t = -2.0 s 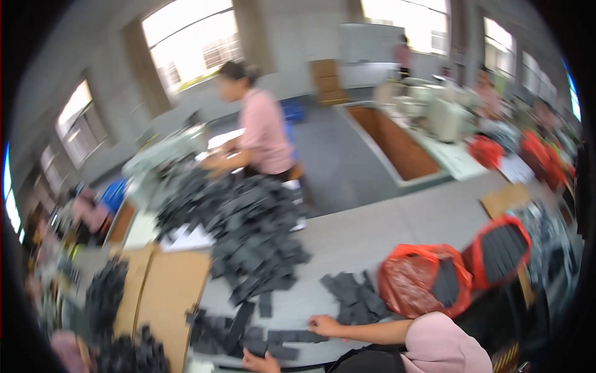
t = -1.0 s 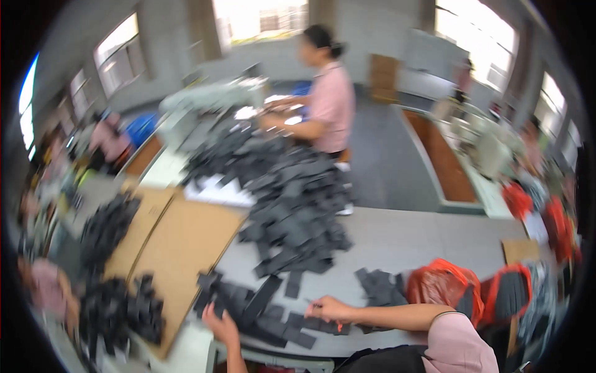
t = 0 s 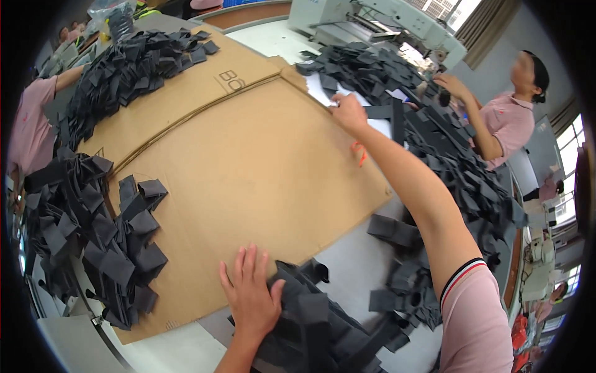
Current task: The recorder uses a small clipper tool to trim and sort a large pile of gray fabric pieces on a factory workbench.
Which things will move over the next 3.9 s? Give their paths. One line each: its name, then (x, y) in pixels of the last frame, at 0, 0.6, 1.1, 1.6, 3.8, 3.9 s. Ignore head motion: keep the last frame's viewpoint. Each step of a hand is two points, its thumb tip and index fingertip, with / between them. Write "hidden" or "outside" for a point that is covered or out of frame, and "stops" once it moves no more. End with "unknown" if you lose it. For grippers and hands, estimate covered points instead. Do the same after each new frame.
small thread clipper with orange ribbon: (335, 104) (327, 115) (309, 139) (405, 262) (323, 231) (318, 225)
bunch of gray fabric pieces: (349, 70) (352, 69) (355, 65) (278, 102) outside outside
left hand: (276, 283)/(262, 253) (280, 283)/(271, 261) (264, 267)/(250, 246) (310, 66)/(288, 52) unknown
right hand: (330, 108)/(332, 100) (339, 100)/(340, 98) (281, 155)/(282, 143) (378, 292)/(364, 283) (327, 234)/(324, 211) (326, 238)/(323, 212)

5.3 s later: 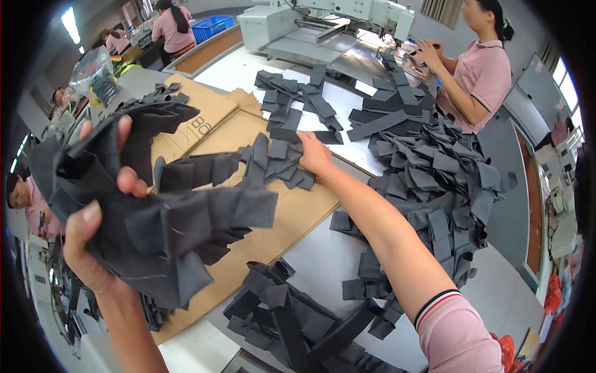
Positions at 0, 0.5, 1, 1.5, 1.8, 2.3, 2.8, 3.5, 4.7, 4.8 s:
small thread clipper with orange ribbon: hidden hidden (182, 155) hidden hidden hidden hidden (255, 314) (309, 274) (314, 283)
bunch of gray fabric pieces: (144, 205) (200, 205) (207, 205) (115, 150) (185, 186) (222, 175) (232, 362) (256, 327) (277, 295) (269, 294)
left hand: (98, 206)/(104, 121) (178, 189)/(171, 145) (204, 197)/(175, 167) (32, 140)/(69, 81) (156, 153)/(173, 144) (192, 141)/(204, 137) unknown
right hand: (308, 154)/(303, 134) (297, 132)/(299, 137) (166, 170)/(170, 184) (292, 144)/(311, 146) (270, 167)/(282, 145) (221, 160)/(226, 137) unknown

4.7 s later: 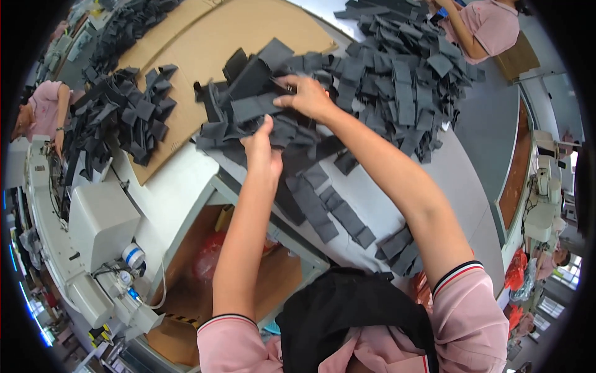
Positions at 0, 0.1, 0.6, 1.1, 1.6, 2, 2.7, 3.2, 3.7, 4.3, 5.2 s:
small thread clipper with orange ribbon: (285, 86) (287, 92) (351, 205) (382, 215) (387, 228) (345, 263) (316, 249) (322, 247) (317, 242) (345, 259) (346, 271)
gray stitched fabric strip: (346, 216) (346, 216) (341, 208) (370, 236) (373, 244) (320, 269) (296, 270) (295, 274) (297, 278) (323, 286) (326, 286)
left hand: (264, 116)/(264, 114) (257, 126)/(248, 136) (265, 154)/(253, 153) (345, 236)/(331, 220) (327, 233)/(320, 220) (311, 254)/(318, 247) (283, 257)/(292, 249) (282, 261)/(292, 252) (283, 265)/(295, 256) (303, 270)/(316, 254) (318, 271)/(321, 260)
right hand: (277, 104)/(279, 83) (281, 109)/(283, 88) (344, 221)/(353, 210) (366, 232)/(372, 226) (372, 237)/(378, 233) (340, 268)/(333, 263) (321, 253)/(319, 243) (324, 252)/(326, 244) (319, 248)/(322, 240) (335, 262)/(330, 260) (334, 274)/(337, 273)

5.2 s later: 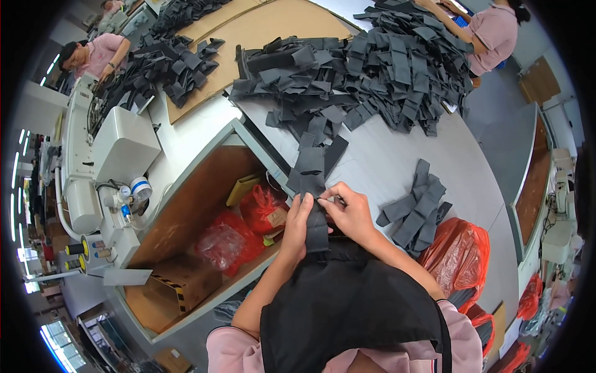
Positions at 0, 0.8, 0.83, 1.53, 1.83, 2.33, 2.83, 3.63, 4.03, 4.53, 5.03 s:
small thread clipper with orange ribbon: (339, 200) (356, 191) (357, 191) (344, 200) (348, 202) (338, 174) (346, 184) (352, 196) (364, 209) (354, 222) (359, 219)
gray stitched fabric strip: (315, 214) (312, 210) (312, 209) (303, 210) (304, 204) (309, 192) (317, 193) (326, 216) (334, 218) (331, 229) (333, 226)
left hand: (308, 195)/(315, 193) (310, 201)/(317, 193) (310, 201)/(317, 193) (293, 198)/(310, 193) (298, 201)/(308, 191) (303, 189)/(313, 180) (333, 215)/(328, 189) (315, 190)/(330, 197) (323, 192)/(329, 207) (328, 200)/(334, 215) (327, 197)/(334, 212)
right hand: (324, 201)/(328, 199) (335, 192)/(333, 189) (338, 192)/(335, 189) (329, 199)/(326, 197) (330, 201)/(329, 197) (325, 176)/(324, 177) (329, 194)/(330, 184) (345, 218)/(336, 208) (360, 218)/(363, 197) (364, 227)/(354, 215) (365, 227)/(361, 209)

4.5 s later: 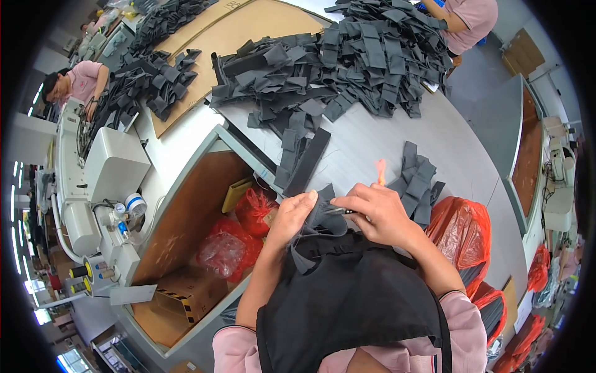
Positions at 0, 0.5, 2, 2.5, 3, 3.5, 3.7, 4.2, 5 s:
small thread clipper with orange ribbon: (341, 210) (346, 206) (342, 225) (340, 214) (355, 209) (364, 202) (347, 211) (331, 207) (358, 194)
gray stitched fabric strip: (320, 220) (321, 217) (320, 225) (319, 221) (327, 191) (310, 188) (307, 185) (305, 184) (305, 199)
left hand: (313, 191)/(322, 206) (312, 189)/(322, 203) (320, 196)/(329, 210) (315, 194)/(320, 209) (322, 202)/(317, 182) (322, 210)/(303, 180) (318, 207)/(297, 178) (319, 207)/(296, 181) (311, 194)/(307, 180)
right hand: (353, 214)/(340, 203) (354, 214)/(347, 196) (343, 230)/(339, 220) (347, 222)/(342, 209) (352, 214)/(339, 199) (349, 204)/(348, 190) (348, 216)/(348, 199) (339, 217)/(337, 203) (342, 197)/(342, 186)

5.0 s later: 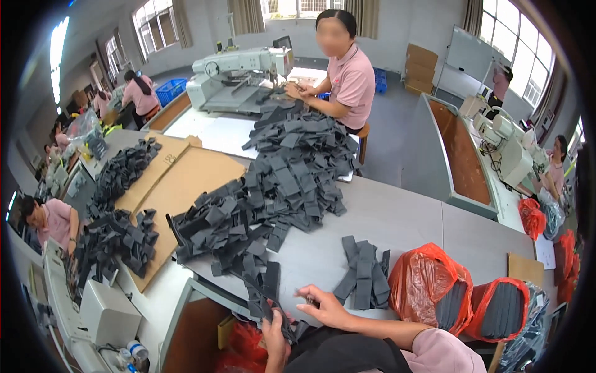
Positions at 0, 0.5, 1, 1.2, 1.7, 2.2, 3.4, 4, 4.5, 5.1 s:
small thread clipper with orange ribbon: (310, 299) (298, 304) (297, 310) (295, 312) (293, 314) (291, 319) (290, 320) (291, 319) (292, 319) (291, 308)
gray stitched fabric strip: (276, 317) (275, 299) (275, 297) (273, 297) (272, 298) (270, 301) (271, 303) (272, 303) (269, 304) (265, 298)
left hand: (278, 312)/(272, 303) (279, 309)/(285, 308) (274, 310)/(283, 311) (275, 309)/(284, 312) (270, 309)/(282, 316) (263, 310)/(279, 314) (264, 311)/(284, 311) (266, 311)/(283, 310) (263, 311)/(280, 308) (254, 303)/(266, 295)
right hand: (298, 306)/(296, 299) (291, 306)/(290, 311) (290, 313)/(289, 317) (289, 315)/(288, 319) (287, 319)/(286, 324) (286, 323)/(285, 328) (286, 324)/(285, 329) (286, 324)/(285, 328) (286, 324)/(285, 329) (286, 313)/(285, 319)

